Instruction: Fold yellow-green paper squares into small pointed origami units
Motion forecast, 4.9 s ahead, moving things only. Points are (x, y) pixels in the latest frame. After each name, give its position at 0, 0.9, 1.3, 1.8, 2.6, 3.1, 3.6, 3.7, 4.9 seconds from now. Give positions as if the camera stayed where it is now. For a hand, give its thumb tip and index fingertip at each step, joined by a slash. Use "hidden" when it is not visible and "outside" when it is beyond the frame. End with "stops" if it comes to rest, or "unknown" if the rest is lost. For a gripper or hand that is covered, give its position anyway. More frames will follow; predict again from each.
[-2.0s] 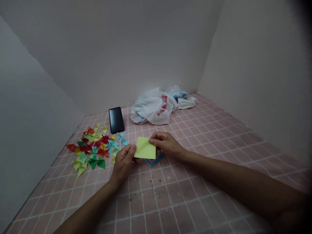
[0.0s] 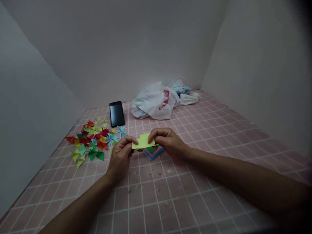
left hand: (136, 144)/(136, 143) (147, 144)/(143, 149) (143, 142)/(141, 148) (144, 142)/(141, 149) (146, 143)/(143, 149) stops
right hand: (154, 142)/(150, 143) (149, 137)/(148, 137) (145, 142)/(147, 148) stops

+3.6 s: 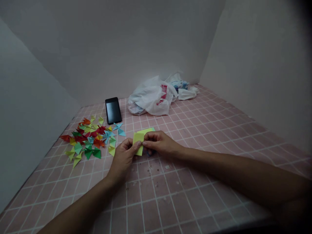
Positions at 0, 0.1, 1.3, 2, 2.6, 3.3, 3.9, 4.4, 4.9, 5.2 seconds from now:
yellow-green paper square: (138, 140) (139, 140) (139, 141) (141, 145) (141, 148) (144, 146) (141, 142) (141, 141) (142, 140) (142, 150)
left hand: (143, 141)/(139, 147) (144, 141)/(139, 147) (143, 141)/(139, 146) (143, 141)/(141, 143) (142, 142)/(140, 144) (143, 142)/(141, 142) (137, 139)/(136, 143) (135, 137)/(135, 143) (137, 139)/(136, 146) (142, 143)/(140, 150)
right hand: (141, 143)/(145, 147) (141, 143)/(146, 147) (142, 141)/(145, 145) (142, 143)/(148, 146) (143, 145)/(148, 148) (145, 141)/(146, 144) (144, 140)/(146, 141) (145, 137)/(147, 138) (146, 134)/(149, 137) (144, 140)/(147, 143)

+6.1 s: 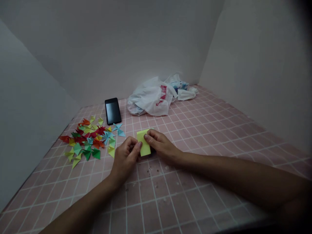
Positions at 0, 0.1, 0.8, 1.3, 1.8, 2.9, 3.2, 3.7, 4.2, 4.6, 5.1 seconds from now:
yellow-green paper square: (145, 146) (147, 147) (141, 142) (142, 145) (140, 144) (146, 137) (146, 137) (146, 138) (146, 137) (141, 140) (139, 141)
folded yellow-green origami unit: (112, 149) (112, 149) (112, 149) (112, 149) (112, 149) (112, 149) (110, 150) (48, 152) (59, 156) stops
left hand: (143, 143)/(139, 149) (145, 144)/(141, 151) (141, 143)/(141, 150) (137, 141)/(136, 152) (131, 139)/(132, 152) (108, 151)/(105, 146) (109, 152)/(110, 154) (46, 151)/(49, 152) (57, 149)/(55, 145) (132, 137)/(132, 138) (135, 142)/(132, 146)
right hand: (143, 135)/(147, 141) (144, 137)/(150, 144) (140, 142)/(146, 148) (143, 141)/(147, 142) (143, 139)/(147, 141) (150, 129)/(153, 130) (150, 129)/(152, 130) (150, 130)/(152, 130) (150, 129)/(152, 131) (146, 134)/(148, 136) (143, 139)/(147, 141)

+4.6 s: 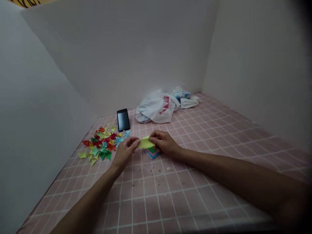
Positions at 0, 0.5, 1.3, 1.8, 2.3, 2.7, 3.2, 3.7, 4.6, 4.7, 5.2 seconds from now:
yellow-green paper square: (145, 143) (143, 144) (141, 154) stops
left hand: (138, 140)/(138, 142) (140, 144)/(138, 149) (142, 147)/(142, 151) (144, 149)/(142, 149) (141, 149)/(140, 148) (141, 150)/(140, 149) (141, 149)/(140, 148) (140, 150)/(139, 149) (140, 150)/(140, 149) (140, 150)/(141, 149) (141, 147)/(143, 150)
right hand: (149, 138)/(151, 140) (146, 142)/(150, 144) (144, 148)/(147, 149) (145, 148)/(147, 147) (146, 147)/(145, 146) (147, 147)/(146, 146) (146, 147)/(146, 144) (147, 148)/(147, 147) (149, 148)/(148, 146) stops

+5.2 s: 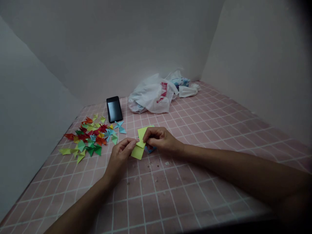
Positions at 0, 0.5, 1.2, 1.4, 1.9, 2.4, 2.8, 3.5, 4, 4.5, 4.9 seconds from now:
right hand: (147, 143)/(146, 143) (146, 142)/(144, 139) (141, 143)/(144, 143) (142, 143)/(145, 143) (142, 141)/(144, 141) (142, 142)/(145, 143) (142, 141)/(145, 142) (143, 140)/(144, 139) (143, 138)/(143, 140) (141, 141)/(146, 144) (141, 141)/(145, 143)

